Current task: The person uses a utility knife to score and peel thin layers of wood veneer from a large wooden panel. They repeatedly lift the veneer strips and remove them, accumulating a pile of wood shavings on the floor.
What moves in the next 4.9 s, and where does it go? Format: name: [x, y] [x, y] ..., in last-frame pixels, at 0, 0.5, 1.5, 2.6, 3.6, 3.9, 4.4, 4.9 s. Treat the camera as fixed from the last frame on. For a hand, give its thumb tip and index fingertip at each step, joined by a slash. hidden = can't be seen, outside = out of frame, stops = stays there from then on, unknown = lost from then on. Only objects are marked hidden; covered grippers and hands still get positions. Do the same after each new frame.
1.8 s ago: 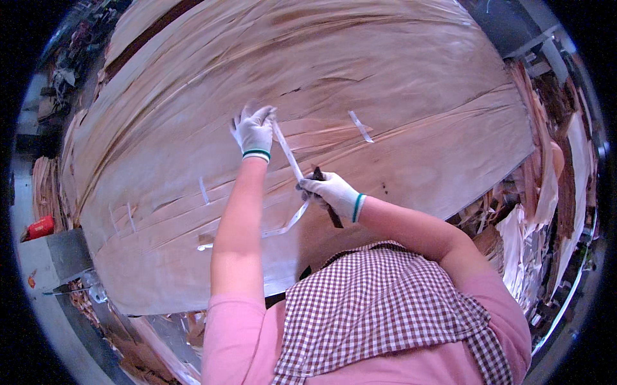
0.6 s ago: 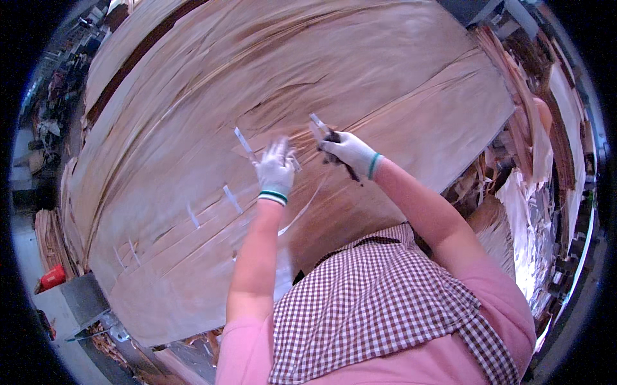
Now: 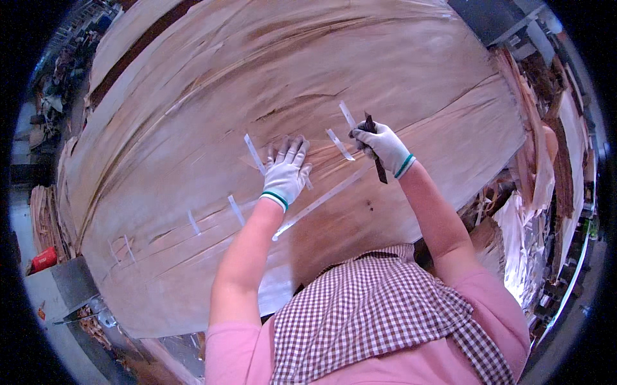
black utility knife: [375, 149] [444, 191] [449, 151] [478, 99] [504, 100] [513, 91] [476, 108] [581, 261]
long white tape strip: [333, 191] [384, 213] [433, 177] [479, 125] [490, 107] [469, 123] [410, 165] [314, 226]
left hand: [307, 166]/[305, 143] [295, 127]/[305, 103] [431, 153]/[420, 124] [470, 100]/[466, 83] [483, 79]/[479, 77] [491, 88]/[483, 72] [452, 94]/[442, 79] [296, 170]/[290, 157]
right hand: [355, 132]/[353, 136] [434, 169]/[430, 172] [438, 132]/[433, 138] [478, 100]/[476, 100] [499, 87]/[493, 86] [511, 92]/[510, 89] [471, 114]/[471, 106] [584, 278]/[563, 302]

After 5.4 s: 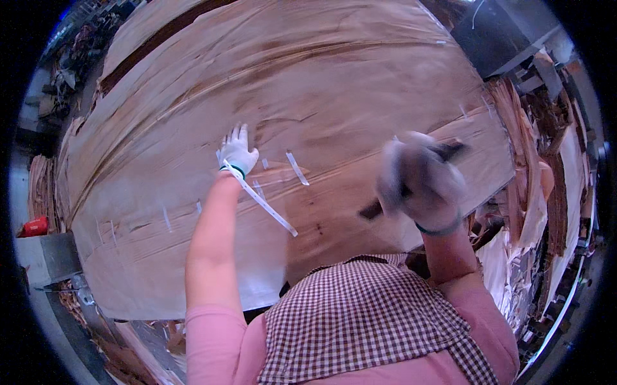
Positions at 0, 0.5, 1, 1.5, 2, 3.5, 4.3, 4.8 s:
black utility knife: [415, 179] [369, 183] [346, 167] [330, 155] [330, 154] [321, 156] [275, 153] [254, 152]
long white tape strip: [260, 200] [254, 191] [142, 273] [260, 218] [267, 202] [234, 199] [237, 272] [239, 267]
veneer patch with tape tabs: [267, 173] [267, 173] [267, 173] [267, 173] [260, 170] [264, 166] [246, 177] [254, 179]
leaf-shaped veneer offcut: [265, 129] [256, 113] [107, 254] [150, 279] stops
left hand: [253, 148]/[244, 125] [240, 132]/[240, 123] [109, 269]/[96, 258] [291, 174]/[301, 164] [293, 172]/[297, 167] [255, 152]/[260, 151] [283, 222]/[283, 197] [239, 217]/[232, 200]
right hand: [430, 165]/[413, 179] [360, 162]/[356, 171] [336, 168]/[335, 170] [320, 162]/[323, 162] [319, 158]/[322, 160] [313, 168]/[321, 158] [261, 159]/[273, 170] [241, 160]/[254, 165]

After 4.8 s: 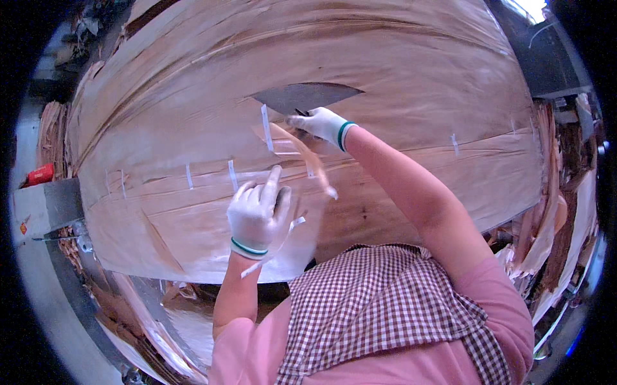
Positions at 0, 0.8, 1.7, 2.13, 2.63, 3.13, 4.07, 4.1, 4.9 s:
black utility knife: [303, 115] [309, 140] [315, 131] [320, 152] [329, 142] [299, 140] [344, 127] [345, 127] [328, 91]
long white tape strip: [278, 248] [303, 237] [303, 233] [304, 234] [280, 207] [271, 186] [277, 185] [277, 186] [291, 193]
veneer patch with tape tabs: [297, 144] [291, 145] [294, 139] [290, 139] [294, 133] [285, 147] [306, 117] [306, 112] [296, 93]
left hand: [285, 190]/[280, 168] [301, 182]/[295, 166] [304, 183]/[299, 164] [305, 182]/[301, 165] [260, 152]/[258, 136] [255, 128]/[257, 111] [253, 130]/[246, 108] [253, 130]/[245, 108] [294, 130]/[286, 101]
right hand: [287, 122]/[300, 129] [311, 157]/[316, 146] [303, 153]/[306, 145] [297, 146]/[301, 150] [302, 139]/[308, 144] [294, 156]/[288, 149] [325, 111]/[327, 118] [328, 108]/[329, 116] [308, 96]/[314, 99]

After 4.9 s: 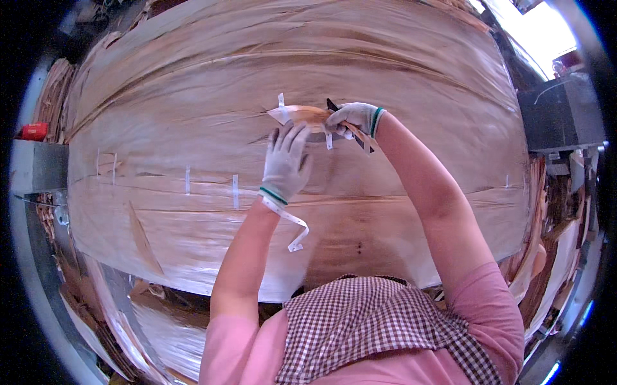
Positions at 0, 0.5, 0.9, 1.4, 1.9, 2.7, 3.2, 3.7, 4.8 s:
black utility knife: [347, 124] [366, 125] [438, 147] [419, 186] [390, 159] [391, 169] [365, 224] [393, 233] [399, 222]
long white tape strip: [294, 219] [300, 212] [302, 210] [304, 214] [306, 213] [331, 203] [339, 211] [381, 215] [395, 225]
veneer patch with tape tabs: [313, 117] [314, 117] [326, 118] [328, 119] [330, 119] [323, 123] stops
left hand: [308, 156]/[307, 127] [318, 149]/[306, 117] [326, 149]/[324, 114] [337, 163]/[338, 128] [340, 155]/[343, 127] [368, 147]/[369, 129] [355, 138]/[355, 127] [267, 102]/[257, 89] [313, 146]/[314, 120]
right hand: [326, 125]/[332, 128] [336, 118]/[348, 127] [423, 124]/[421, 134] [406, 168]/[404, 170] [374, 137]/[374, 144] [376, 143]/[374, 155] [347, 213]/[341, 215] [387, 222]/[378, 223] [392, 199]/[386, 205]

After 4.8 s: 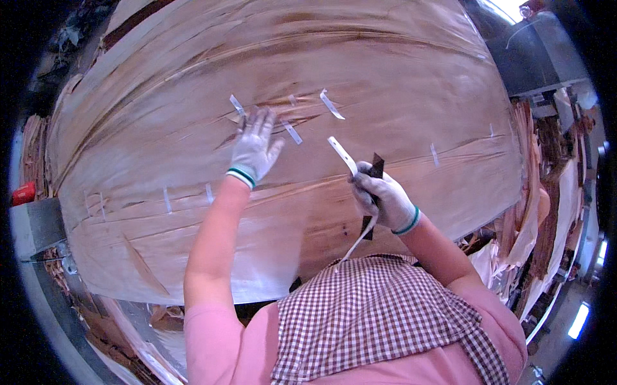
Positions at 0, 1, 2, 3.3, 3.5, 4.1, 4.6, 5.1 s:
black utility knife: [373, 196] [383, 164] [338, 148] [502, 246] [511, 234] [531, 223] [598, 198] hidden
long white tape strip: [369, 200] [379, 157] [334, 155] [514, 246] [512, 184] [514, 131] stops
left hand: [276, 138]/[271, 112] [296, 121]/[290, 103] [314, 145]/[314, 119] [499, 235]/[498, 235] [504, 168]/[503, 164] [486, 114]/[483, 93] [570, 131]/[571, 118] unknown
right hand: [360, 174]/[355, 181] [370, 146]/[368, 154] [317, 128]/[318, 131] [501, 251]/[497, 246] [511, 237]/[507, 232] [531, 221]/[529, 220] [596, 192]/[595, 188] unknown

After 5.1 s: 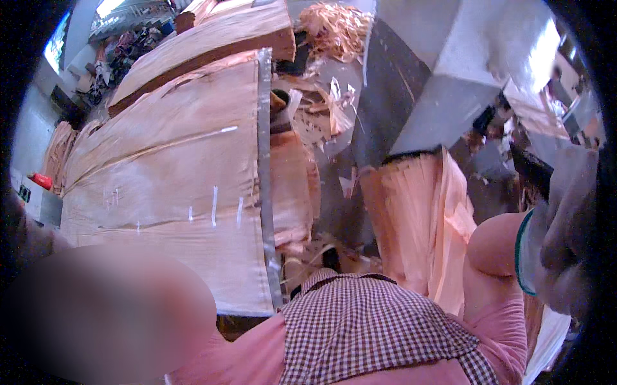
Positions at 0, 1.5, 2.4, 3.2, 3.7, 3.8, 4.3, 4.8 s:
black utility knife: [535, 171] outside [286, 69] [267, 53] [226, 57] [227, 61] [179, 77] [150, 97]
large wood veneer sheet: [164, 173] [164, 173] [164, 173] [164, 173] [164, 173] [164, 173] [122, 180] [146, 169]
left hand: [172, 365]/[114, 381] [215, 93]/[197, 89] [238, 102]/[223, 105] [214, 73]/[204, 74] [208, 64]/[208, 66] [194, 63]/[193, 65] [166, 97]/[157, 102] [165, 87]/[159, 92]

